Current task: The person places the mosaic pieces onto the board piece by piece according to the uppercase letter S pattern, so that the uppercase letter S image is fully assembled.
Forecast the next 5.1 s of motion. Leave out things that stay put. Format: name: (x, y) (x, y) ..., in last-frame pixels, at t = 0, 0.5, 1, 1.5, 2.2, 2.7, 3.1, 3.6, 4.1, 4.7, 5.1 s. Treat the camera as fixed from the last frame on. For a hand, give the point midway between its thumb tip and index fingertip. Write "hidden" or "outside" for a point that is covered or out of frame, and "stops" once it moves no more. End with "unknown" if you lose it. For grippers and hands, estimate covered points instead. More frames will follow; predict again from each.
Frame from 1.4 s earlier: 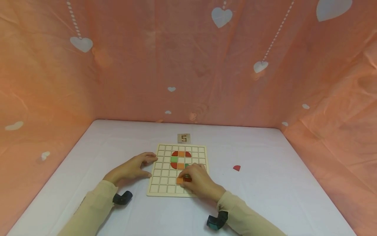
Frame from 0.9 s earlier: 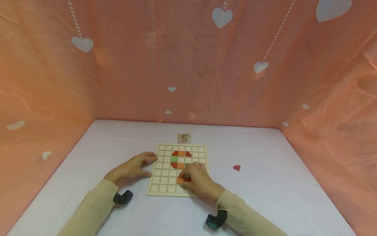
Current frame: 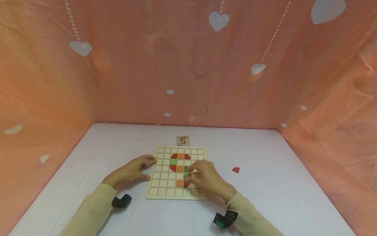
red quarter-circle mosaic tile: (236, 170) (236, 170) (236, 170) (236, 170) (236, 169) (234, 165) (229, 161) (223, 160) (219, 159) (211, 161) (207, 164)
right hand: (183, 176) (199, 166) (217, 162) (228, 166) (234, 171) (231, 169) (226, 164) (220, 160) (216, 159) (210, 161) (204, 162)

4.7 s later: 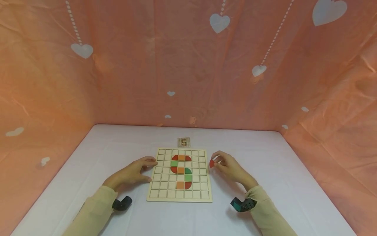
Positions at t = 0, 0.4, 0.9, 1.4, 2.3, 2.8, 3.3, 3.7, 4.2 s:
red quarter-circle mosaic tile: (212, 163) (208, 166) (203, 170) (196, 174) (177, 182) (170, 184) stops
right hand: (210, 162) (205, 164) (200, 169) (193, 173) (175, 180) (170, 182) (171, 183) (170, 184) (168, 185)

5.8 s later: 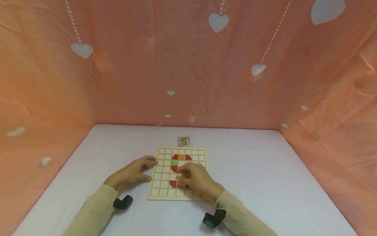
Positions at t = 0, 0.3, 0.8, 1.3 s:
right hand: (176, 177) (179, 174) (185, 167) (192, 164)

